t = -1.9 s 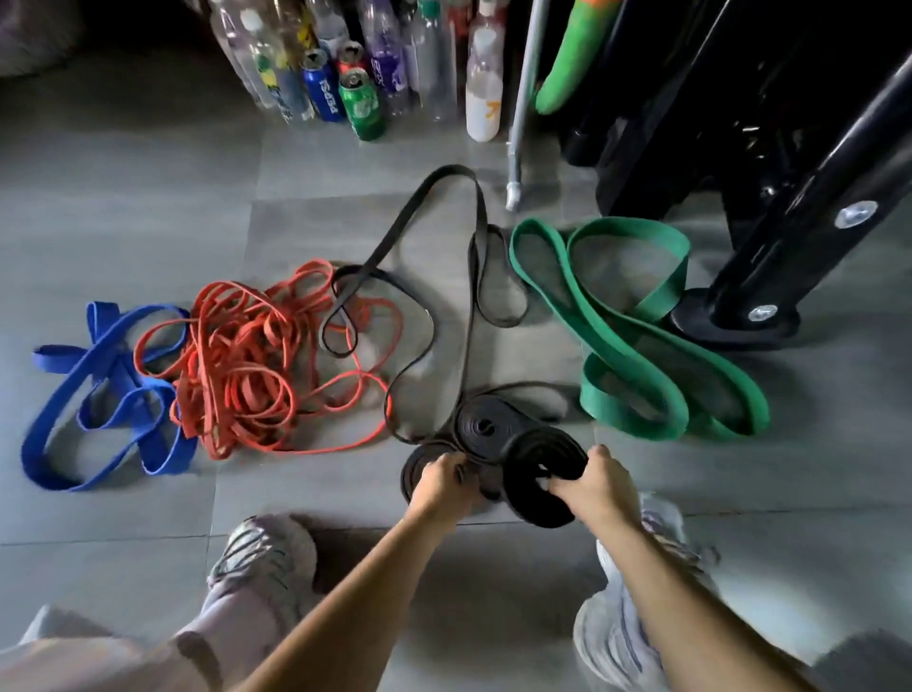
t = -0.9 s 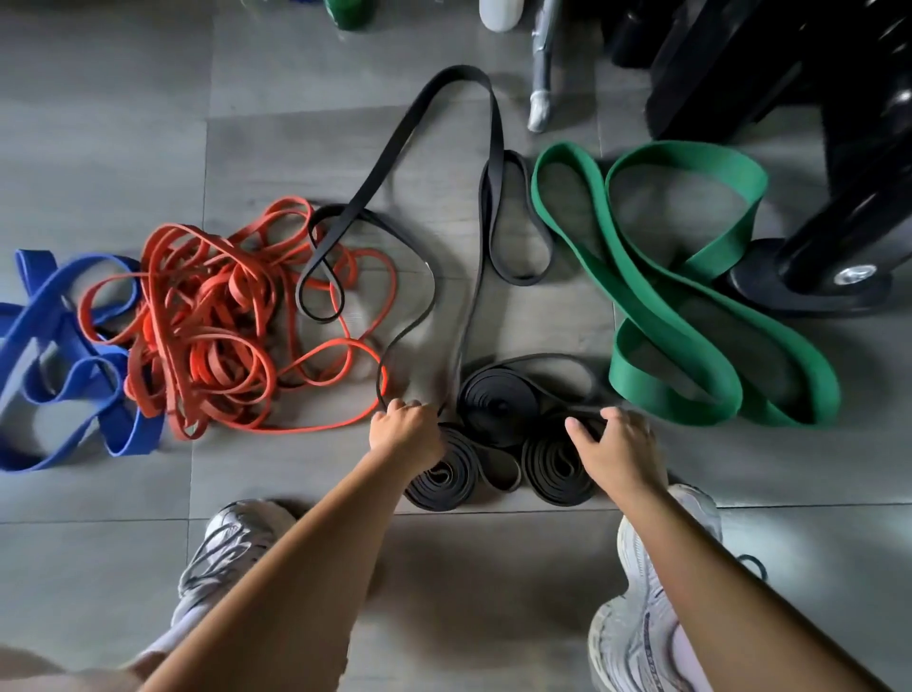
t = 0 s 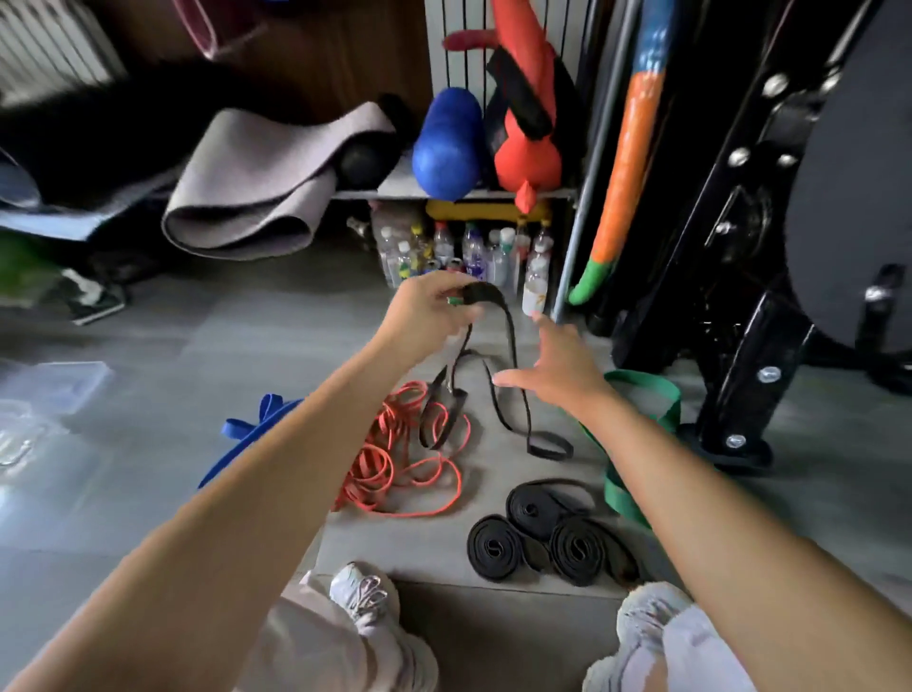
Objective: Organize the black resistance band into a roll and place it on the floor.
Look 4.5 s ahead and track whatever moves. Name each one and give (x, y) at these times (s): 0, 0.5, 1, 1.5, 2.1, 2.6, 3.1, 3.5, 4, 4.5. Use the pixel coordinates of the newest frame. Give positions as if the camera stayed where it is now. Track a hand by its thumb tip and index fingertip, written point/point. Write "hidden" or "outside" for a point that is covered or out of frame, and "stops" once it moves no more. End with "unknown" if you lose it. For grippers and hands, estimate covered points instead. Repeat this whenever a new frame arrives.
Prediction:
black resistance band: (487, 364) (476, 320) (482, 317) (486, 465) (498, 483) (498, 490) (488, 469) (487, 470) (479, 458) (484, 465)
left hand: (477, 309)/(483, 283) (398, 244)/(403, 223) (376, 191)/(385, 162) (466, 414)/(478, 384) (473, 489)/(472, 448) (484, 501)/(493, 472) (478, 483)/(478, 468) (468, 494)/(471, 462) (463, 486)/(473, 458) (468, 481)/(475, 448)
right hand: (490, 379)/(526, 315) (463, 304)/(483, 310) (451, 339)/(462, 330) (466, 462)/(461, 433) (491, 486)/(506, 479) (492, 497)/(496, 464) (482, 504)/(482, 490) (484, 508)/(484, 490) (465, 495)/(465, 465) (479, 500)/(483, 479)

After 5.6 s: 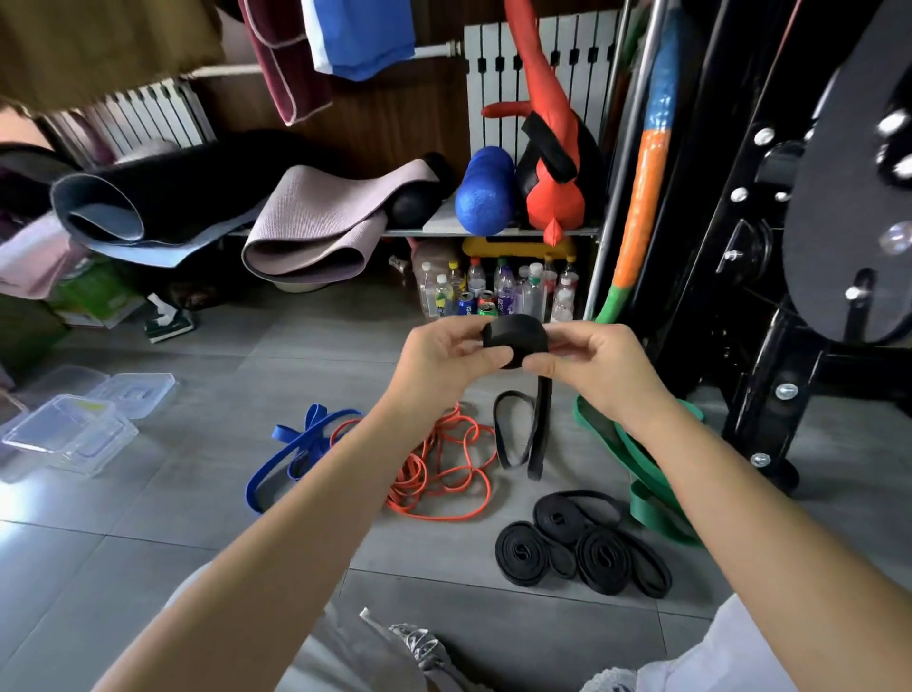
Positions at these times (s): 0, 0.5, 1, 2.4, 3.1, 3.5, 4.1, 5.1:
black resistance band: (516, 345) (517, 377) (518, 315) (510, 338) (505, 361) (498, 399) (498, 355) (492, 337)
left hand: (502, 353)/(508, 323) (508, 373)/(515, 353) (499, 331)/(508, 310) (499, 336)/(499, 286) (485, 373)/(484, 349) (488, 396)/(496, 371) (484, 361)/(479, 331) (490, 347)/(494, 291)
right hand: (521, 365)/(519, 325) (513, 386)/(511, 364) (529, 333)/(526, 308) (521, 350)/(512, 335) (518, 379)/(517, 350) (508, 408)/(499, 381) (515, 376)/(508, 346) (513, 354)/(506, 328)

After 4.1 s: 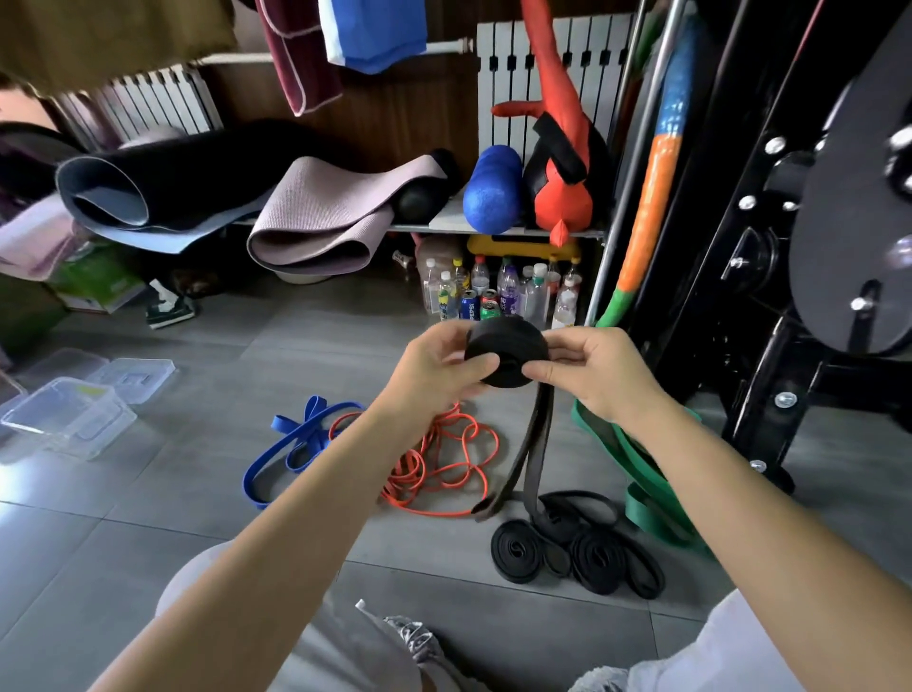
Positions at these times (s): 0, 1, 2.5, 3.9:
black resistance band: (507, 352) (503, 335) (532, 352) (524, 407)
left hand: (494, 358)/(490, 328) (500, 343)/(506, 288) (521, 362)/(509, 327) (503, 403)/(531, 356)
right hand: (524, 373)/(518, 343) (523, 352)/(517, 326) (551, 379)/(555, 343) (545, 421)/(543, 385)

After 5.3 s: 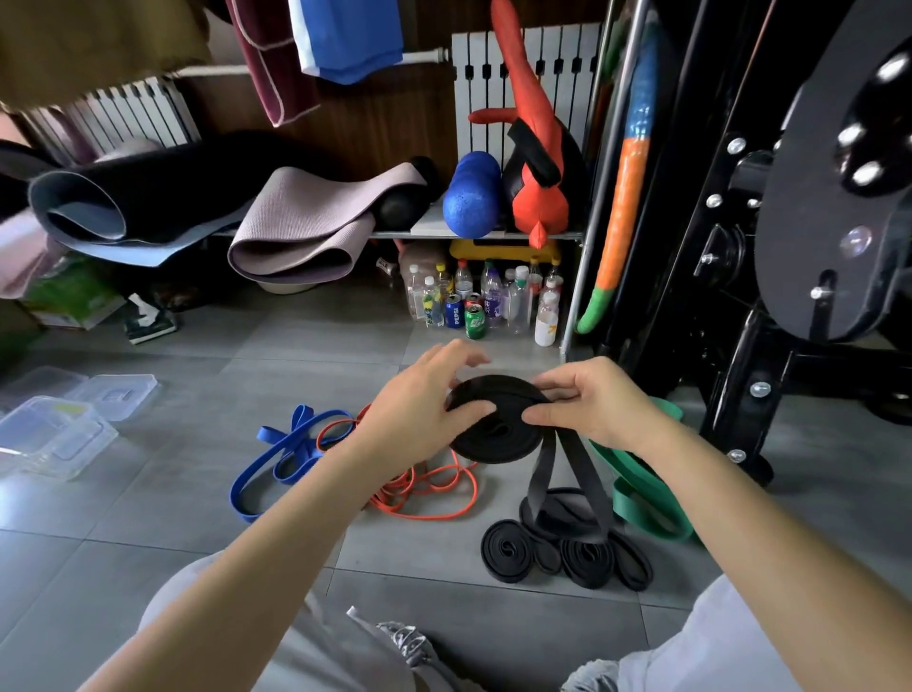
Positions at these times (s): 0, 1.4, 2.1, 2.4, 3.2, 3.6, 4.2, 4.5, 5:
black resistance band: (499, 418) (449, 371) (484, 405) (488, 405) (487, 420) (483, 390) (479, 416) (476, 393) (479, 376)
left hand: (489, 401)/(493, 356) (428, 354)/(452, 308) (477, 371)/(483, 356) (480, 384)/(484, 361) (484, 419)/(493, 379) (471, 386)/(466, 358) (483, 418)/(475, 388) (469, 394)/(461, 370) (472, 376)/(460, 361)
right hand: (522, 420)/(513, 389) (563, 465)/(569, 472) (504, 388)/(499, 365) (512, 391)/(507, 362) (509, 413)/(502, 385) (528, 424)/(522, 398) (520, 411)/(510, 391) (526, 399)/(537, 393) (526, 388)/(527, 377)

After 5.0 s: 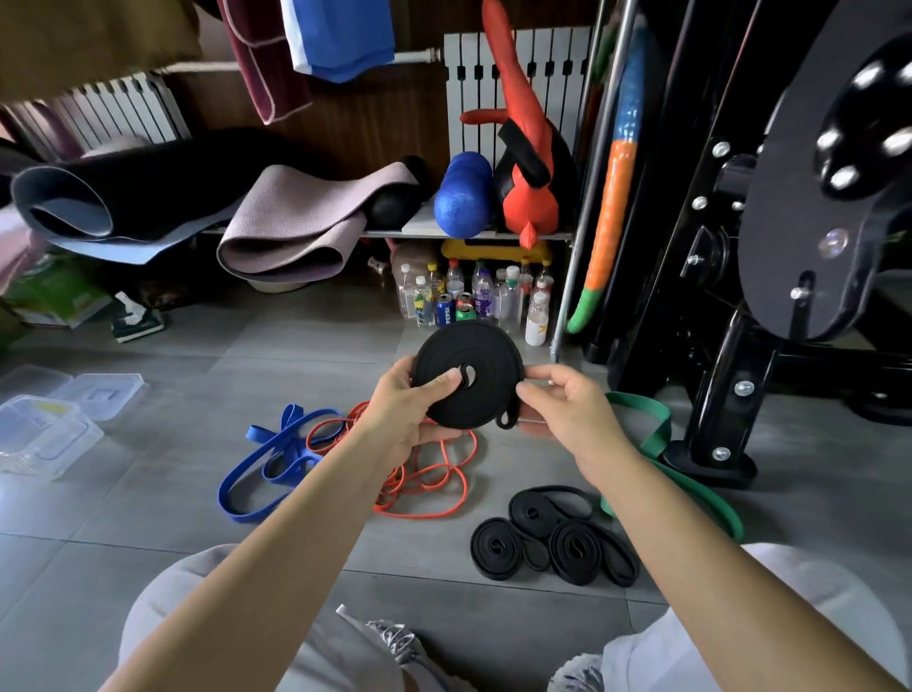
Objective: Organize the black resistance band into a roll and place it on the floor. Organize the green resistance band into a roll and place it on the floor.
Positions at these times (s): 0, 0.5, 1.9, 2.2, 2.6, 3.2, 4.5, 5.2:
black resistance band: (467, 374) (505, 387) (513, 477) stops
green resistance band: (658, 457) (658, 457) (658, 457) (658, 457) (634, 463) (644, 381) (832, 311) (714, 502)
left hand: (460, 373)/(448, 359) (498, 375)/(484, 358) (503, 482)/(489, 490) (505, 484)/(492, 492) (498, 491)/(488, 495) (584, 368)/(562, 340) (665, 173)/(675, 168) (675, 400)/(689, 365)
right hand: (514, 385)/(514, 374) (503, 387)/(520, 390) (523, 482)/(538, 473) (561, 464)/(577, 455) (637, 492)/(649, 494) (625, 344)/(625, 325) (798, 193)/(831, 163) (681, 465)/(690, 419)

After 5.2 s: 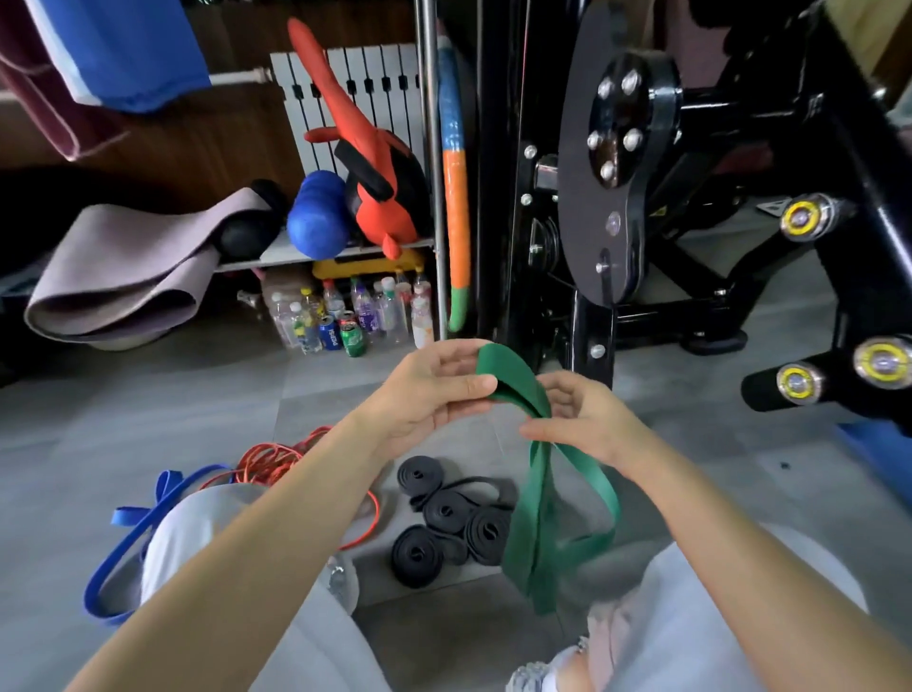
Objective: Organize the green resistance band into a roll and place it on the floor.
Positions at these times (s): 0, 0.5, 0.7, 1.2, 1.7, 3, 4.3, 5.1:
green resistance band: (542, 464) (524, 480) (515, 468) (488, 453) (476, 446) (485, 455) (476, 454) (477, 436)
left hand: (493, 384)/(499, 351) (501, 479)/(496, 406) (499, 467)/(494, 429) (463, 444)/(467, 411) (465, 440)/(464, 401) (464, 458)/(464, 417) (466, 465)/(464, 419) (460, 447)/(462, 401)
right hand: (516, 438)/(519, 396) (494, 469)/(502, 450) (490, 470)/(491, 422) (482, 467)/(482, 422) (473, 476)/(468, 428) (484, 484)/(475, 434) (477, 487)/(473, 449) (472, 479)/(475, 426)

